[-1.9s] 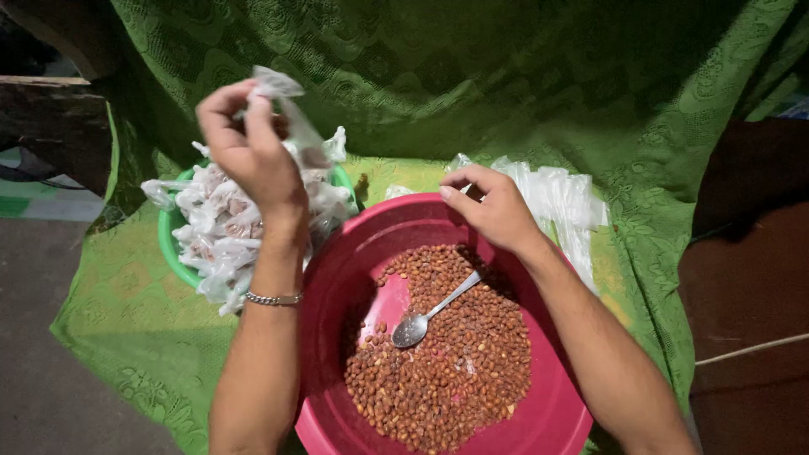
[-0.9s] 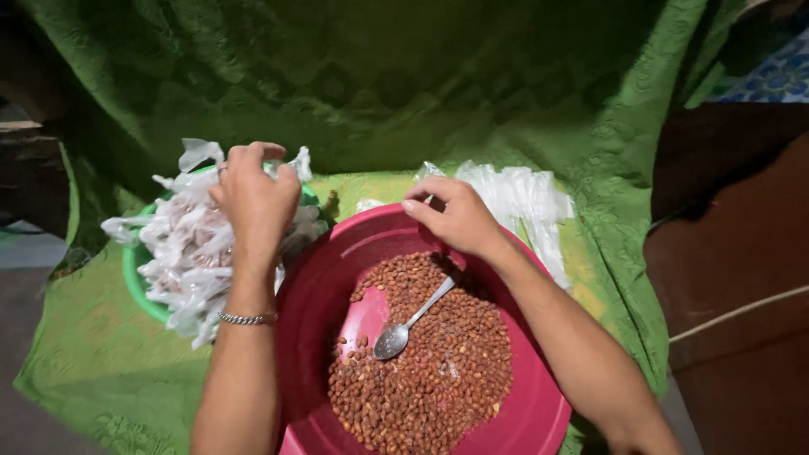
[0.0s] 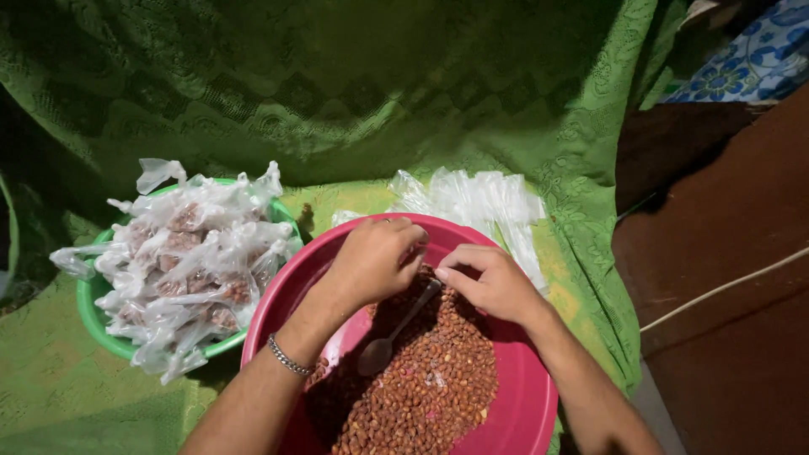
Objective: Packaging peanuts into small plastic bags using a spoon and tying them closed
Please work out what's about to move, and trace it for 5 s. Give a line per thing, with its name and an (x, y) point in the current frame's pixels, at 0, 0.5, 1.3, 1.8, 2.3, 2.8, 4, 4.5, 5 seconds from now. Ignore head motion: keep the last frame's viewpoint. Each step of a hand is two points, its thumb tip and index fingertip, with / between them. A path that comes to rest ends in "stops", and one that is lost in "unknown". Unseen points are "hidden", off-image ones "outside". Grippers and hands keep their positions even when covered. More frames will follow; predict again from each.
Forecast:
metal spoon: (396, 331) (396, 331) (396, 331) (396, 331) (396, 331) (396, 331) (396, 331) (389, 342) (391, 288)
small clear plastic bag: hidden hidden (527, 248) (522, 225) (517, 176) (400, 183) (360, 215) stops
left hand: (420, 260)/(419, 246) (411, 254)/(407, 240) (396, 257)/(394, 241) (396, 256)/(395, 240) (398, 254)/(395, 243) (394, 205)/(402, 199) (363, 183)/(363, 176) (358, 181)/(356, 184) (354, 179)/(353, 178)
right hand: (439, 274)/(437, 276) (441, 273)/(438, 275) (534, 242)/(537, 235) (518, 238)/(519, 235) (521, 197)/(525, 203) (407, 173)/(407, 178) (388, 274)/(389, 269) (408, 318)/(406, 320) (411, 284)/(405, 279)

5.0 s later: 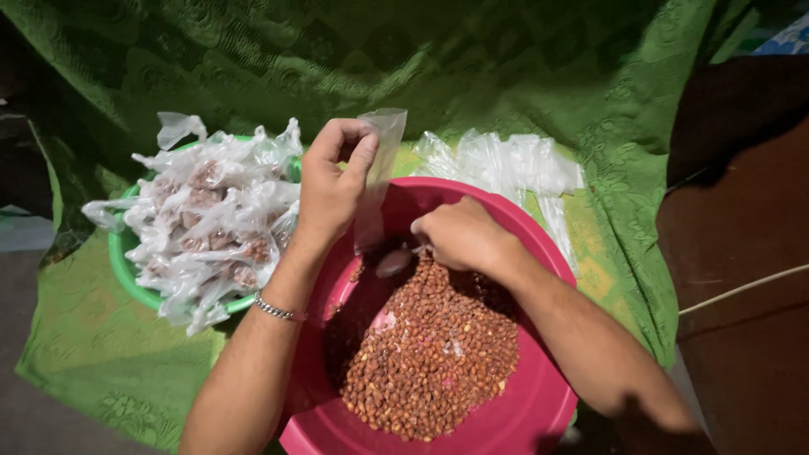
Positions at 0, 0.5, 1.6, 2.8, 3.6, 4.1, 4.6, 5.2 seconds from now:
metal spoon: (411, 254) (421, 295) (388, 338) (419, 260) (484, 224) (480, 222) (475, 225) (476, 209)
small clear plastic bag: (375, 177) (375, 181) (374, 183) (376, 206) (384, 243) (388, 239) (386, 242) (393, 239)
left hand: (374, 136)/(373, 134) (378, 137)/(378, 138) (380, 137)/(380, 136) (391, 164)/(393, 168) (414, 216)/(415, 227) (424, 216)/(427, 223) (433, 211)/(430, 226) (437, 210)/(457, 200)
right hand: (432, 251)/(426, 245) (440, 283)/(439, 267) (393, 326)/(396, 313) (432, 255)/(444, 245) (507, 222)/(522, 224) (500, 219)/(519, 222) (495, 220)/(510, 218) (495, 206)/(519, 200)

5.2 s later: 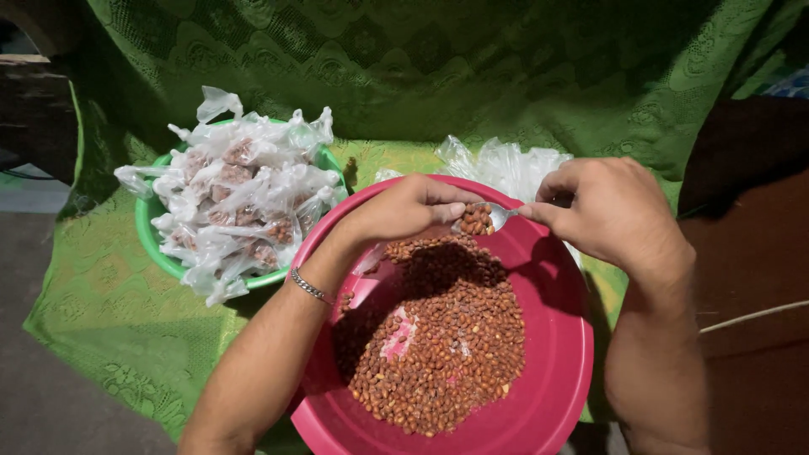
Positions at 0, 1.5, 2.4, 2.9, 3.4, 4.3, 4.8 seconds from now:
metal spoon: (506, 214) (519, 192) (517, 186) (512, 162) (473, 236) (429, 290) (429, 290)
small clear plastic bag: (417, 235) (427, 232) (426, 231) (429, 220) (409, 213) (433, 197) (457, 188)
left hand: (464, 211)/(484, 204) (468, 197)/(479, 203) (468, 192)/(480, 211) (466, 179)/(485, 175) (444, 164)/(451, 150) (446, 160)/(450, 146) (456, 163)/(469, 194)
right hand: (524, 212)/(547, 210) (535, 192)/(561, 184) (532, 185)/(566, 184) (540, 163)/(567, 169) (494, 229)/(501, 226) (441, 214)/(432, 203) (463, 151)/(461, 159)

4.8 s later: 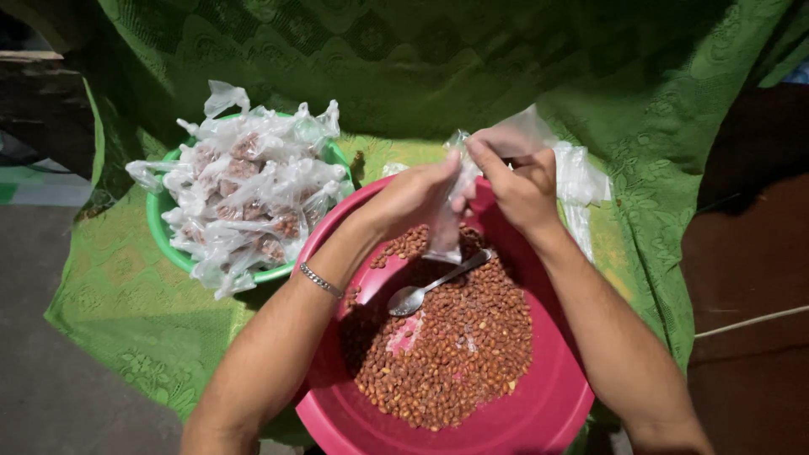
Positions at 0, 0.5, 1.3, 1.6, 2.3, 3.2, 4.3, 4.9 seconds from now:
small clear plastic bag: (465, 181) (492, 156) (453, 176) (448, 173) (458, 198) (461, 209) (442, 213) (445, 207)
left hand: (464, 155)/(477, 187) (470, 159)/(464, 202) (444, 170)/(446, 190) (434, 153)/(435, 190) (459, 190)/(467, 154) (460, 200)/(472, 172) (436, 207)/(434, 207) (443, 204)/(431, 206)
right hand: (471, 143)/(470, 151) (520, 114)/(513, 122) (435, 182)/(430, 160) (456, 175)/(457, 189) (451, 170)/(460, 190) (447, 191)/(446, 196) (434, 200)/(451, 221) (435, 187)/(440, 203)

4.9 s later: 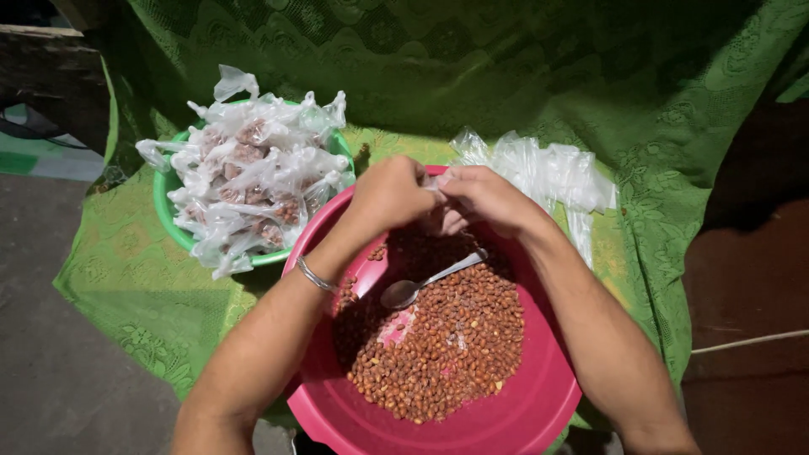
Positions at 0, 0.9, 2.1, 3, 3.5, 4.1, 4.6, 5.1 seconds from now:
small clear plastic bag: (442, 202) (455, 167) (447, 154) (458, 171) (455, 171) (431, 164) (409, 136) (279, 79)
left hand: (440, 199)/(429, 200) (446, 152)/(442, 157) (450, 158)/(448, 152) (435, 159)/(458, 144) (441, 168)/(455, 152) (416, 136)/(419, 125) (395, 112)/(397, 102) (261, 67)/(256, 61)
right hand: (434, 181)/(439, 198) (443, 160)/(450, 176) (448, 159)/(443, 148) (460, 160)/(455, 164) (452, 172)/(448, 175) (438, 172)/(441, 179) (434, 154)/(431, 151) (435, 162)/(433, 158)

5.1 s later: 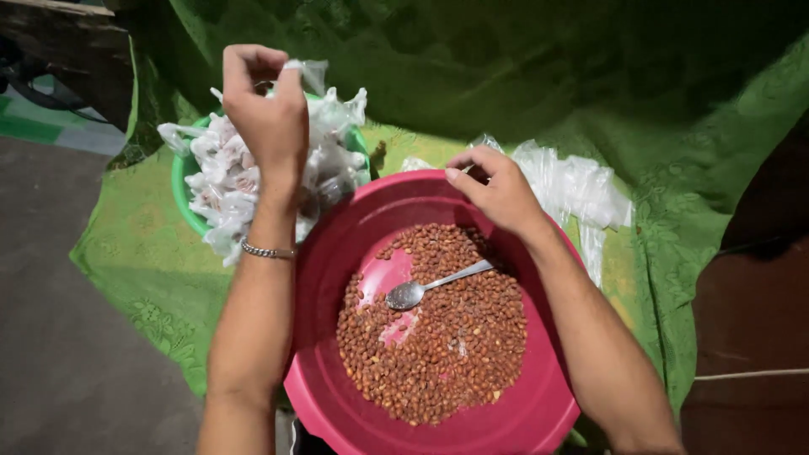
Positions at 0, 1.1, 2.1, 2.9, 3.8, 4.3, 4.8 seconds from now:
small clear plastic bag: (301, 82) (293, 103) hidden hidden hidden hidden hidden
small clear plastic bag: hidden hidden hidden (616, 188) (615, 248) (665, 155) (433, 137)
pile of empty plastic bags: (569, 187) (569, 187) (569, 187) (574, 191) (578, 213) stops
left hand: (284, 69)/(280, 64) (317, 118)/(284, 72) (440, 131)/(444, 76) (449, 167)/(452, 120) (454, 177)/(458, 136) (462, 186)/(466, 152) (405, 108)/(435, 102)
right hand: (450, 172)/(448, 168) (449, 176)/(447, 173) (551, 226)/(548, 211) (634, 242)/(644, 234) (627, 275)/(622, 274) (662, 183)/(663, 186) (461, 174)/(463, 183)

